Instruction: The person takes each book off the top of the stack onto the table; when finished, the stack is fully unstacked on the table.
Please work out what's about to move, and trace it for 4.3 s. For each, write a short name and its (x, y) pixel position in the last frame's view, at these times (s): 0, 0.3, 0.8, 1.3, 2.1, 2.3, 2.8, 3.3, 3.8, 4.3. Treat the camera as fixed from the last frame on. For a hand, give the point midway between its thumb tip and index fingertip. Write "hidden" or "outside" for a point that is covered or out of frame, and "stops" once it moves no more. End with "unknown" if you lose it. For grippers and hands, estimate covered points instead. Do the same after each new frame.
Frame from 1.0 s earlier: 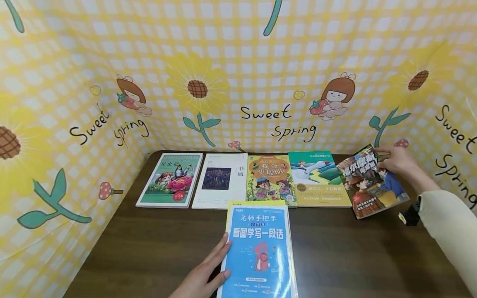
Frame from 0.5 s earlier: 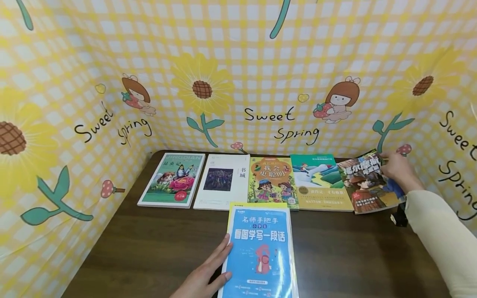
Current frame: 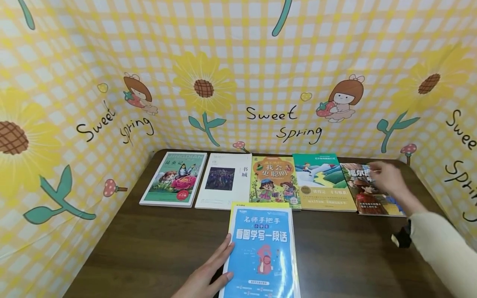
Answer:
light blue writing workbook: (261, 254) (261, 254) (262, 255) (265, 256) (269, 257) (270, 257) (270, 257) (271, 257) (271, 258) (280, 260)

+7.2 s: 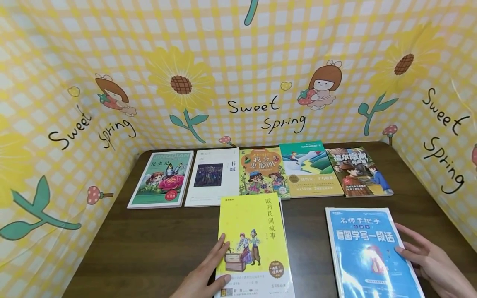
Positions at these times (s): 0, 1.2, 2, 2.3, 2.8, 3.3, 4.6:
light blue writing workbook: (370, 254) (331, 252) stops
right hand: (383, 232) (343, 228) (345, 228) (345, 223) (322, 223) (301, 229) (271, 224)

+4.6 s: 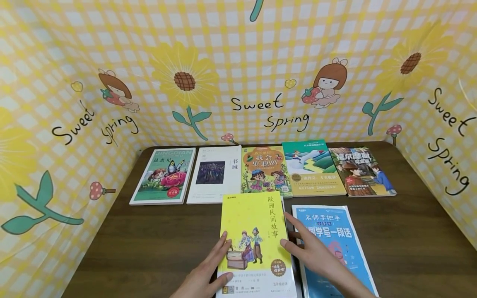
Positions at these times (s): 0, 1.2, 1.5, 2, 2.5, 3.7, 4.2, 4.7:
yellow folk tales book: (255, 245) (254, 245) (258, 245) (263, 245) (268, 247) (271, 248) (286, 248) (353, 240)
right hand: (273, 222) (265, 228) (267, 228) (269, 228) (274, 230) (277, 232) (295, 228) (362, 225)

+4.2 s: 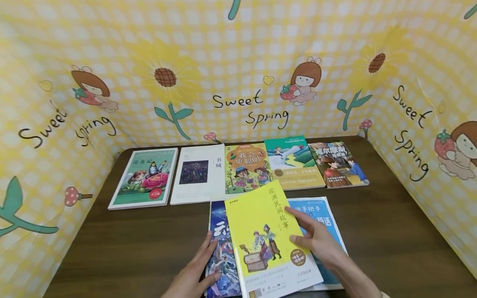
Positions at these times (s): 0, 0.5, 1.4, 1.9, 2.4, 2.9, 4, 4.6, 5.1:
yellow folk tales book: (271, 240) (331, 228) (384, 224) (380, 226) (374, 229) stops
right hand: (279, 220) (340, 213) (393, 206) (386, 209) (379, 215) (381, 220) (359, 204) (262, 228) (255, 234)

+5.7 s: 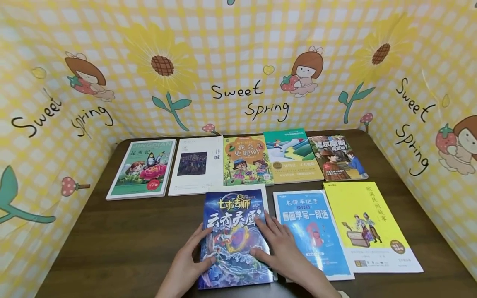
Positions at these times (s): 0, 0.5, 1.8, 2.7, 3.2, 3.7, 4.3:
dark blue fantasy book: (236, 238) (235, 237) (154, 237) (177, 242) stops
cream book with submarine drawing: (261, 189) (261, 189) (261, 189) (261, 189) (261, 189) (261, 189) (246, 232)
left hand: (208, 240) (203, 237) (122, 236) (146, 243) (161, 244) (199, 248) (205, 232)

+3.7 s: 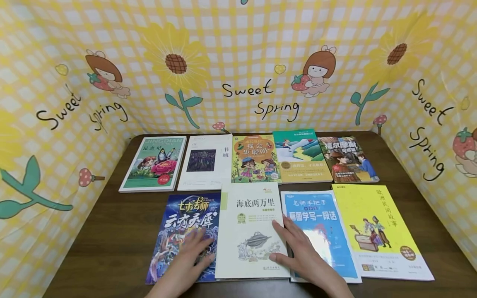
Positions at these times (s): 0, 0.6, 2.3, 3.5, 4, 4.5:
cream book with submarine drawing: (251, 229) (252, 230) hidden (124, 240) stops
left hand: (205, 242) (212, 227) unknown

